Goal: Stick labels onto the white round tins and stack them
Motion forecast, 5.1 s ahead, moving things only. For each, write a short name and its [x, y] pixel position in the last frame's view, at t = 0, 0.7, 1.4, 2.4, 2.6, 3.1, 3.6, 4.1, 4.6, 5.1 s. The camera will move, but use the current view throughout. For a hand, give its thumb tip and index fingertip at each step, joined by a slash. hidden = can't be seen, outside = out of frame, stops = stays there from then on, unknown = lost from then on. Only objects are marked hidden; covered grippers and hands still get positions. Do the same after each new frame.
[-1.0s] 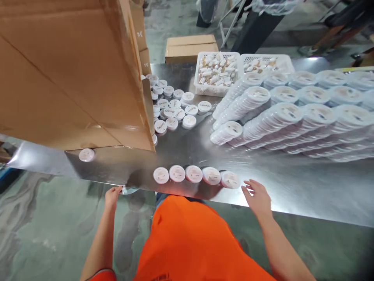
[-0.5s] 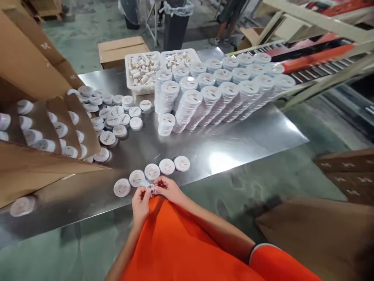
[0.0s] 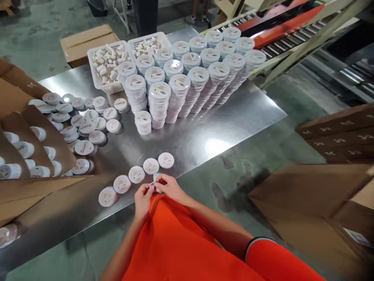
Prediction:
label strip: [154, 182] [175, 183] [172, 182] [165, 175] [159, 176] [157, 183] [155, 186] [156, 190] stops
left hand: [154, 185]/[153, 188] [168, 181]/[169, 185] [169, 178]/[171, 181] [163, 170]/[164, 174] [160, 175]/[160, 179] [155, 179]/[154, 183] [153, 180]/[155, 184] stops
right hand: [154, 183]/[157, 185] [175, 159]/[177, 163] [172, 161]/[172, 163] [168, 163]/[167, 162] [160, 177]/[159, 175] [156, 179]/[158, 180] [159, 163]/[159, 166] [157, 164]/[156, 167] [156, 165]/[157, 165] [158, 162]/[157, 163]

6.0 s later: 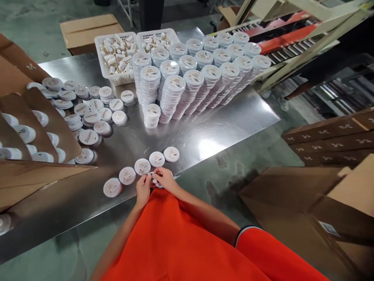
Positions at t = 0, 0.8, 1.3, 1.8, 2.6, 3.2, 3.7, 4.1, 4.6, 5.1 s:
label strip: [156, 181] [149, 187] [149, 188] [144, 181] [134, 191] [134, 196] [133, 194] [130, 196] [116, 196] [117, 207]
left hand: [152, 174]/[151, 180] [147, 181]/[149, 185] [147, 181]/[149, 184] [136, 175]/[140, 177] [129, 184]/[132, 192] [132, 190]/[134, 193] [131, 191]/[135, 191] [129, 188]/[132, 192] [117, 194]/[119, 193] [113, 198]/[116, 207]
right hand: [153, 175]/[153, 176] [148, 164]/[148, 166] [145, 166]/[148, 163] [141, 170]/[140, 171] [132, 184]/[134, 186] [132, 175]/[133, 176] [131, 175]/[134, 175] [133, 172]/[134, 172] [121, 194]/[119, 190] [118, 191]/[118, 192]

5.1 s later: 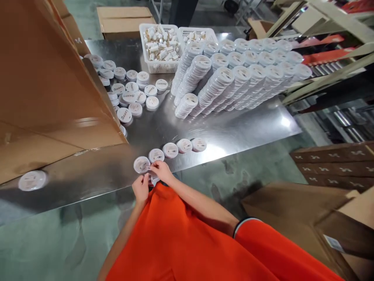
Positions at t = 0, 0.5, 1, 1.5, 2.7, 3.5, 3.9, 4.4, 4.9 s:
label strip: [153, 181] hidden hidden hidden [114, 200] [105, 196] [111, 194] stops
white round tin: [141, 165] [141, 165] [141, 165] [141, 165] [141, 165] [141, 165] [143, 165] [159, 155] [175, 149]
white round tin: [156, 156] [156, 156] [156, 156] [156, 156] [156, 156] [156, 156] [156, 156] [160, 160] [175, 154]
white round tin: [185, 145] [185, 145] [185, 145] [185, 145] [185, 145] [185, 145] [185, 145] [181, 149] [193, 148]
white round tin: [199, 144] [199, 144] [199, 144] [199, 144] [199, 144] [198, 144] [196, 144] [181, 145] [192, 144]
left hand: [147, 173]/[148, 183] [149, 179]/[151, 184] [149, 179]/[151, 183] [148, 179]/[150, 185] [109, 195]/[110, 199] [102, 189]/[94, 194] [147, 170]/[140, 156] [162, 163]/[157, 148] [177, 155]/[174, 139]
right hand: [150, 169]/[150, 170] [147, 161]/[146, 163] [144, 163]/[145, 162] [148, 159]/[146, 160] [157, 168]/[156, 168] [195, 153]/[194, 148] [197, 150]/[198, 142] [184, 154]/[181, 143] [194, 151]/[194, 142]

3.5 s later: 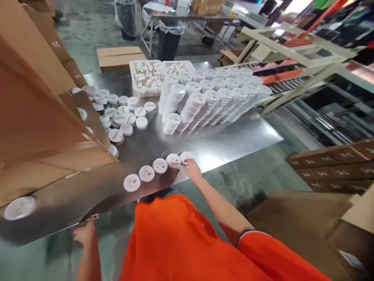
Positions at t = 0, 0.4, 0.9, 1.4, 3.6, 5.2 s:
white round tin: [132, 183] [134, 182] [149, 172] [163, 164] hidden hidden
white round tin: [147, 173] [147, 173] [150, 176] [165, 168] hidden hidden
white round tin: [174, 161] [174, 161] [171, 164] [181, 162] hidden hidden
white round tin: [186, 158] [186, 157] [172, 159] [182, 157] [181, 106] [184, 101]
left hand: [91, 211]/[83, 217] [138, 187]/[131, 173] [153, 178]/[147, 164] [167, 170]/[163, 154] [179, 102]/[179, 105] [163, 110]/[168, 115]
right hand: [183, 167]/[182, 162] [187, 163]/[186, 156] [174, 169]/[170, 158] [182, 165]/[182, 156] unknown

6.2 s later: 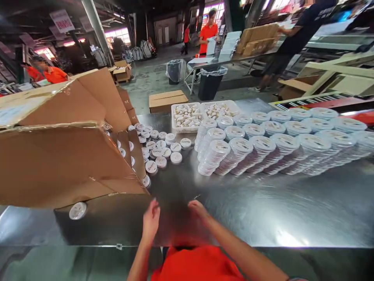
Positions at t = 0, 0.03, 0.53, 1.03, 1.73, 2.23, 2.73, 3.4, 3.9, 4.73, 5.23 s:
white round tin: [145, 180] [145, 180] [145, 180] [145, 180] [145, 180] [145, 180] [145, 180] [153, 216] [155, 219] [160, 219] [161, 222]
white round tin: [151, 166] [151, 166] [151, 166] [152, 166] [163, 198] [167, 200] [175, 225] stops
white round tin: [161, 162] [161, 162] [161, 162] [162, 164] [188, 206] [196, 218] [195, 222] stops
white round tin: hidden hidden hidden [169, 154] [191, 189] [191, 189] [191, 189] [191, 188] [199, 199] [216, 221] [216, 218]
white round tin: hidden hidden hidden [160, 156] [177, 190] stops
white round tin: [176, 158] [176, 158] [177, 157] [185, 165] stops
left hand: [157, 207]/[154, 201] [157, 201]/[153, 192] [159, 200]/[148, 192] [157, 175]/[146, 167] [163, 206]/[164, 203] [168, 205]/[165, 198] [168, 219]/[163, 221] [165, 224]/[160, 211] [155, 228]/[155, 210] [161, 229]/[163, 212] [162, 233]/[159, 214]

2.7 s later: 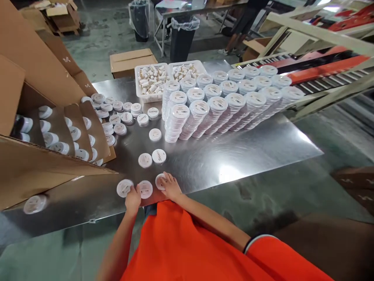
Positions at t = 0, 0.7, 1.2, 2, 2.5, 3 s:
white round tin: [159, 156] [158, 155] [165, 163] [178, 177] stops
white round tin: [145, 160] [145, 160] [145, 160] [145, 160] [145, 160] [166, 155]
left hand: [138, 186]/[135, 188] [136, 191]/[131, 181] [128, 195]/[126, 181] [133, 194]/[134, 181] [134, 198]/[130, 183] [111, 216]/[108, 212]
right hand: [163, 190]/[159, 179] [160, 172]/[158, 158] unknown

